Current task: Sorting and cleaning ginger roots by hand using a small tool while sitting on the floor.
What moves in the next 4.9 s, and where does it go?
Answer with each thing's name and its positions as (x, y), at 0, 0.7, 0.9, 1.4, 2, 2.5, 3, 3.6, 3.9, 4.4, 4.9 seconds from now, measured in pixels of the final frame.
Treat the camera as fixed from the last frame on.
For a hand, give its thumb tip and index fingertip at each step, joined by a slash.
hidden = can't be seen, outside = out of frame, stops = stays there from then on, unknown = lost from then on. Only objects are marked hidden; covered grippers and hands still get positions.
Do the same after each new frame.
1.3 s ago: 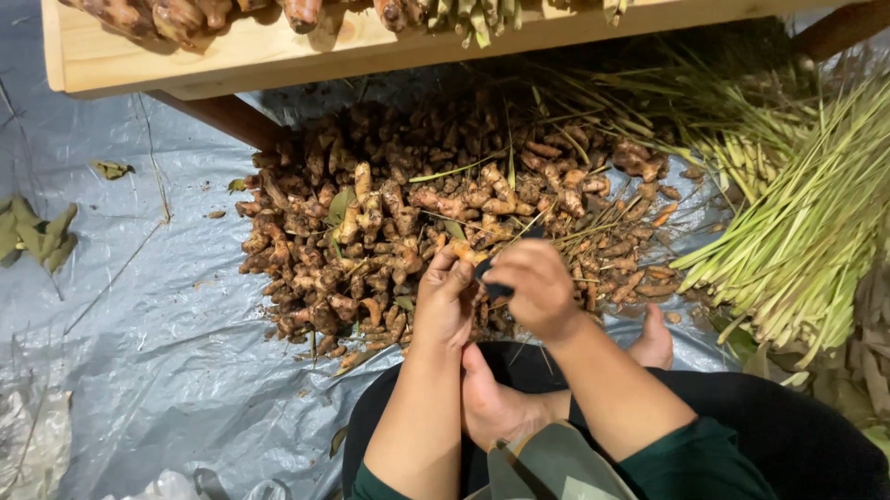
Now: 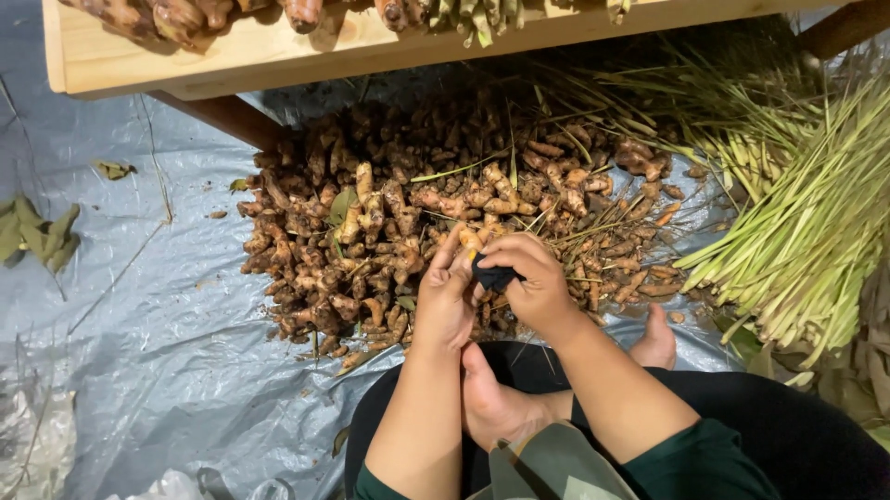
small orange-tan root: (471, 242) (496, 265) (499, 270) (460, 242) (475, 251) (473, 243) (484, 246) (502, 283) (501, 283) (467, 244) (465, 255)
black cleaning cloth: (495, 274) (515, 256) (512, 254) (492, 270) (511, 261) (491, 274) (496, 274) (517, 258) (512, 260) (494, 267) (506, 268)
left hand: (468, 258)/(460, 228) (492, 272)/(483, 239) (494, 273)/(484, 239) (447, 254)/(442, 231) (463, 257)/(455, 231) (466, 258)/(463, 230) (479, 265)/(479, 237) (496, 277)/(493, 254) (495, 276)/(493, 250) (472, 261)/(468, 229) (475, 260)/(454, 254)
right hand: (499, 256)/(481, 263) (531, 251)/(501, 239) (533, 250)/(500, 240) (518, 269)/(482, 260) (531, 254)/(499, 245) (514, 264)/(478, 263) (492, 266)/(485, 263) (528, 251)/(503, 246) (528, 259)/(498, 247) (510, 269)/(486, 252) (498, 262)/(499, 245)

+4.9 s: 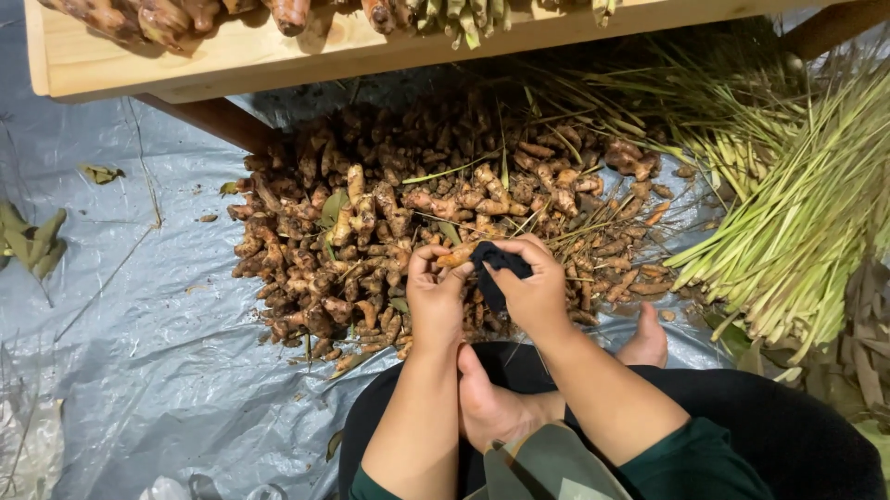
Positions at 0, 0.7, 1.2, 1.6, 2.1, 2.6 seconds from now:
small orange-tan root: (456, 257) (479, 265) (484, 271) (444, 234) (450, 245) (770, 32)
black cleaning cloth: (496, 269) (507, 261) (521, 240) (487, 260) (486, 262) (784, 96)
left hand: (465, 262)/(444, 256) (487, 275)/(477, 240) (484, 275)/(477, 258) (435, 245)/(437, 235) (438, 251)/(434, 239) (459, 252)/(465, 233)
right hand: (488, 263)/(488, 246) (506, 258)/(495, 237) (520, 245)/(513, 220) (496, 275)/(482, 249) (472, 263)/(474, 245) (764, 65)/(764, 62)

